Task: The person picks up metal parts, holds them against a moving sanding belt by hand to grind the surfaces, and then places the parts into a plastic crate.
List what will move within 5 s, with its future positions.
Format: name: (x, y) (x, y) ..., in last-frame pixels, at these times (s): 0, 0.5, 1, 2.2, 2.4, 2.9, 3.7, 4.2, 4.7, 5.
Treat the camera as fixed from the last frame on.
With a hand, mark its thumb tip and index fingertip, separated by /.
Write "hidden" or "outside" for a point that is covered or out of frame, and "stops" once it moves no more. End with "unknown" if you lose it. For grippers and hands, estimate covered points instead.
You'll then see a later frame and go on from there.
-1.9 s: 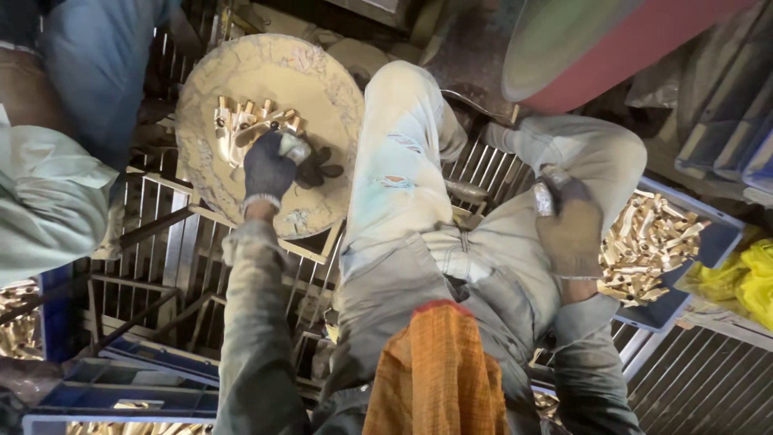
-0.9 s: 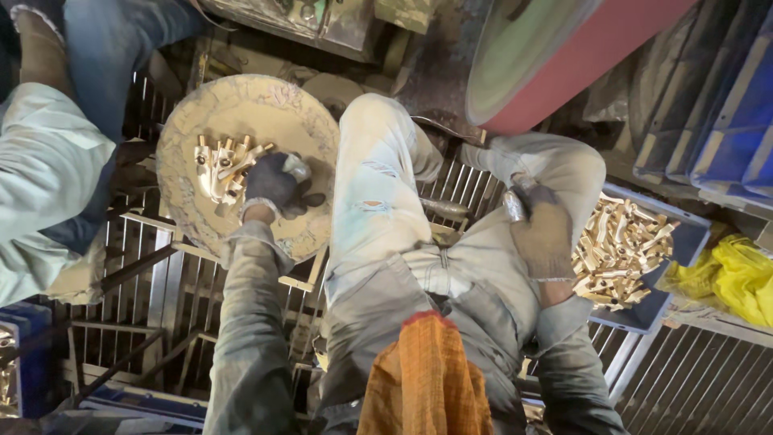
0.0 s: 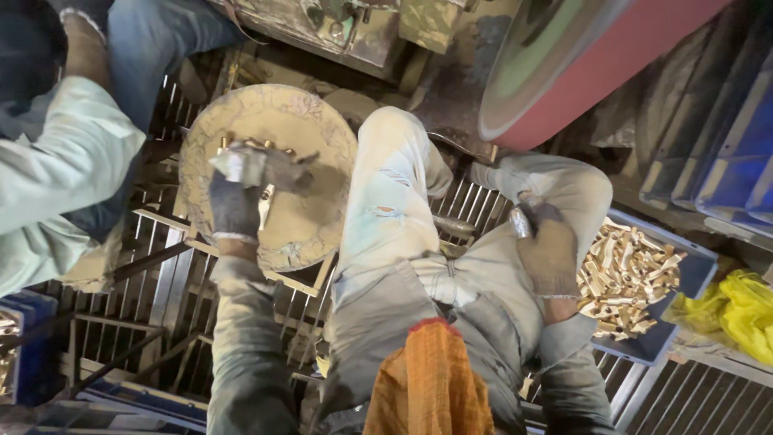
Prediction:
brass faucet part: hidden hidden (406, 203) (427, 207) (460, 224) (483, 249) (529, 227) (521, 182) (513, 180) (516, 179)
dark glove used as a rag: (286, 172) (300, 179) (422, 236) (320, 198) stops
left hand: (264, 173)/(245, 151) (221, 170)/(232, 154) (347, 203)/(367, 200) (284, 208)/(277, 195) (283, 231)/(278, 215) (430, 245)/(431, 205) (493, 240)/(495, 201) (480, 196)/(470, 173) (480, 184)/(470, 172) (479, 178)/(480, 178)
right hand: (519, 215)/(526, 196) (521, 223)/(526, 199) (460, 233)/(451, 209) (438, 232)/(437, 206) (465, 245)/(471, 222) (514, 259)/(506, 246) (551, 244)/(562, 212) (545, 189)/(552, 169) (543, 172)/(547, 167) (555, 158)/(546, 166)

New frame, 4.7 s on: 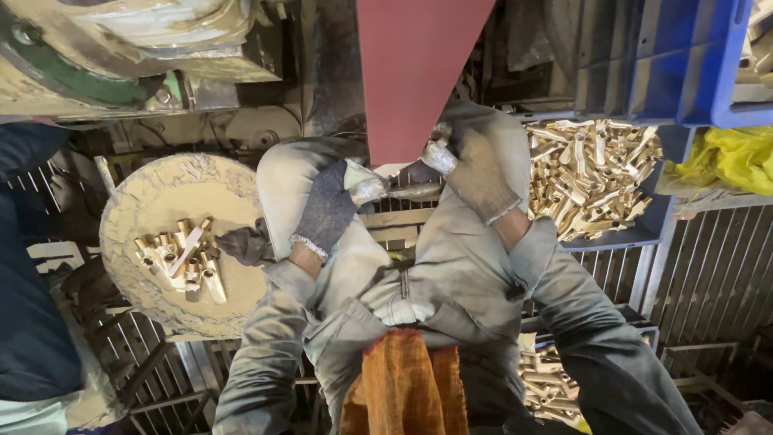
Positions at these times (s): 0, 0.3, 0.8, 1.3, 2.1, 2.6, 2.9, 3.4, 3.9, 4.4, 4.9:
brass faucet part: (401, 166) (403, 165) (405, 163) (403, 201) (393, 173) (425, 215) (461, 228) (398, 274) (416, 270) (410, 187) (425, 156)
left hand: (372, 184)/(360, 170) (368, 178)/(372, 173) (370, 183)/(355, 164) (374, 228)/(356, 191) (349, 184)/(359, 174) (379, 239)/(375, 209) (408, 289)/(401, 259) (353, 266)/(360, 257) (369, 305)/(362, 257) (361, 212)/(346, 184) (370, 183)/(362, 166)
right hand: (421, 152)/(430, 136) (426, 133)/(428, 135) (425, 165)/(430, 139) (430, 203)/(424, 176) (419, 136)/(417, 151) (449, 224)/(442, 192) (470, 214)/(443, 220) (418, 292)/(401, 247) (431, 284)/(436, 229) (418, 201)/(431, 157) (416, 166)/(431, 133)

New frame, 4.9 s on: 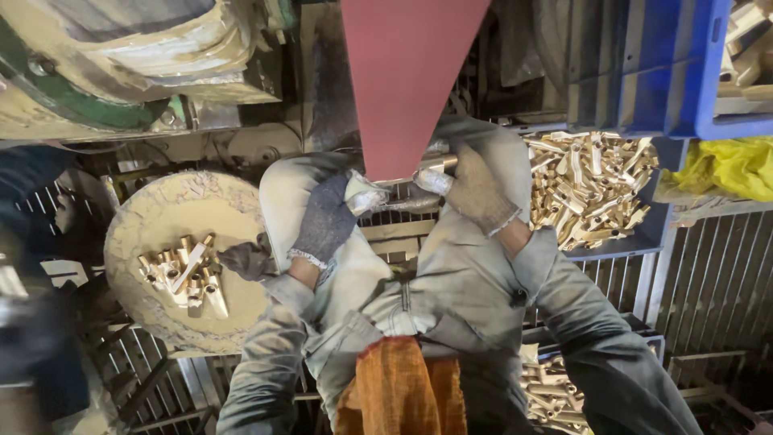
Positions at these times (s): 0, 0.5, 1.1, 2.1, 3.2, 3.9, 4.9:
brass faucet part: (425, 167) (435, 154) (419, 207) (422, 170) (396, 193) (398, 188) (406, 184)
left hand: (372, 194)/(364, 178) (363, 186)/(370, 176) (375, 230)/(363, 210) (375, 190)/(376, 174) (384, 214)/(377, 187) (382, 204)/(381, 182) (383, 196)/(385, 184)
right hand: (417, 177)/(431, 144) (415, 147)/(417, 147) (434, 223)/(439, 187) (427, 168)/(423, 162) (402, 221)/(405, 198) (410, 212)/(405, 191) (413, 196)/(407, 198)

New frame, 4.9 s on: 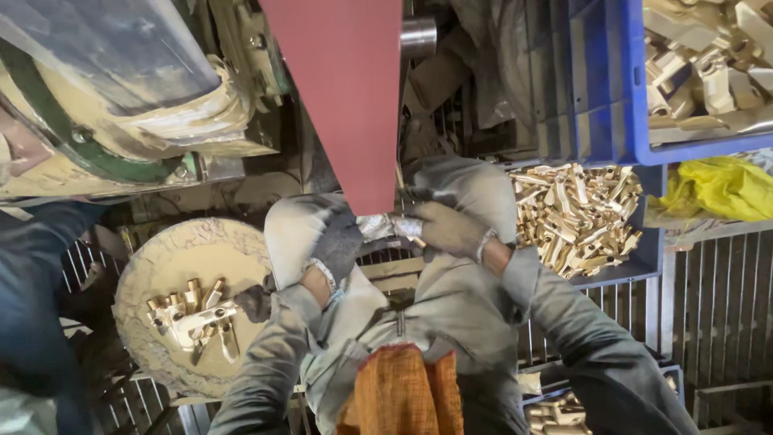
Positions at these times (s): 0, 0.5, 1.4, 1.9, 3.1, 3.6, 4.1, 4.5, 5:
brass faucet part: (396, 215) (393, 208) (497, 222) hidden hidden hidden hidden hidden hidden
left hand: (376, 228)/(377, 217) (374, 225)/(379, 217) (392, 242)/(386, 220) (386, 244)/(377, 216) (407, 276)/(392, 232) (315, 324)/(301, 296) (156, 376)/(138, 381) (165, 348)/(154, 349) (178, 338)/(158, 340)
right hand: (402, 226)/(398, 228) (404, 212)/(409, 220) (519, 242)/(515, 219) (546, 251)/(532, 269) (614, 293)/(646, 270) (468, 280)/(467, 258) (375, 267)/(367, 246) (378, 258)/(372, 236) (381, 258)/(364, 232)

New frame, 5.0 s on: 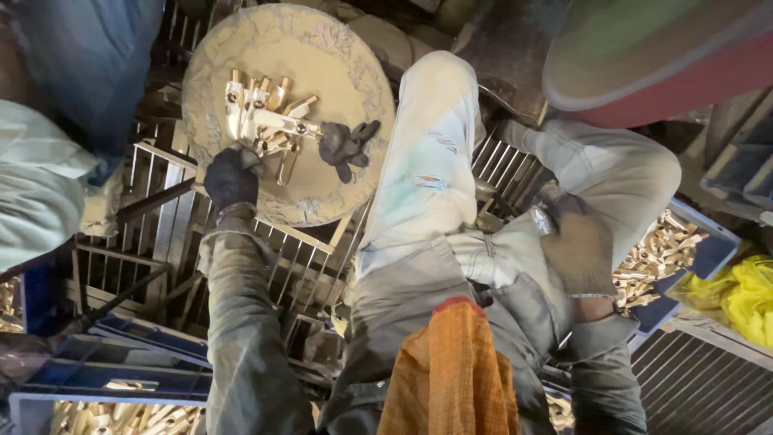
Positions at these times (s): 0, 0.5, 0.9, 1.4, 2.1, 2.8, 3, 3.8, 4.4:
brass faucet part: (268, 147) (268, 147) (287, 186) (289, 181) (286, 188) (278, 178) (421, 189) outside (749, 204)
left hand: (260, 163)/(242, 152) (265, 187)/(259, 173) (280, 163)/(270, 154) (286, 156)/(268, 155) (273, 168)/(259, 171) (243, 178)/(241, 161) (358, 176)/(356, 155) (531, 261)/(560, 211) (534, 198)/(527, 152)
right hand: (549, 225)/(549, 191) (550, 226)/(551, 192) (547, 224)/(551, 194) (549, 221)/(553, 191) (547, 217)/(552, 191) (551, 219)/(550, 193) (492, 246)/(486, 231) (591, 299)/(605, 253) (611, 214)/(629, 180)

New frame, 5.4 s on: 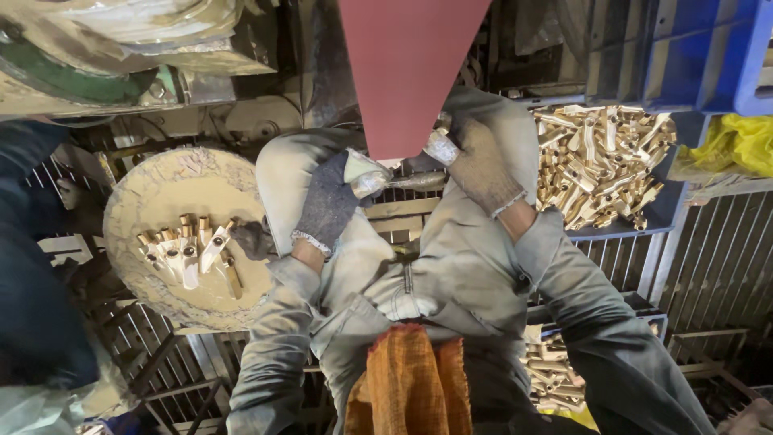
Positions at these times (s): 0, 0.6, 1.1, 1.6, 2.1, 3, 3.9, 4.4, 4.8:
brass faucet part: (401, 158) (394, 163) (407, 197) (399, 163) (427, 195) (404, 274) (409, 162) (433, 138) (432, 138)
left hand: (378, 173)/(375, 163) (375, 169)/(373, 169) (375, 227)/(351, 203) (372, 179)/(359, 163) (394, 232)/(373, 215) (353, 282)/(359, 263) (362, 185)/(350, 167) (358, 170)/(350, 153) (365, 172)/(361, 163)
right hand: (423, 139)/(434, 128) (425, 129)/(421, 134) (441, 200)/(432, 174) (420, 149)/(433, 136) (456, 191)/(434, 178) (417, 297)/(419, 252) (416, 173)/(432, 129) (416, 139)/(426, 133) (418, 142)/(422, 125)

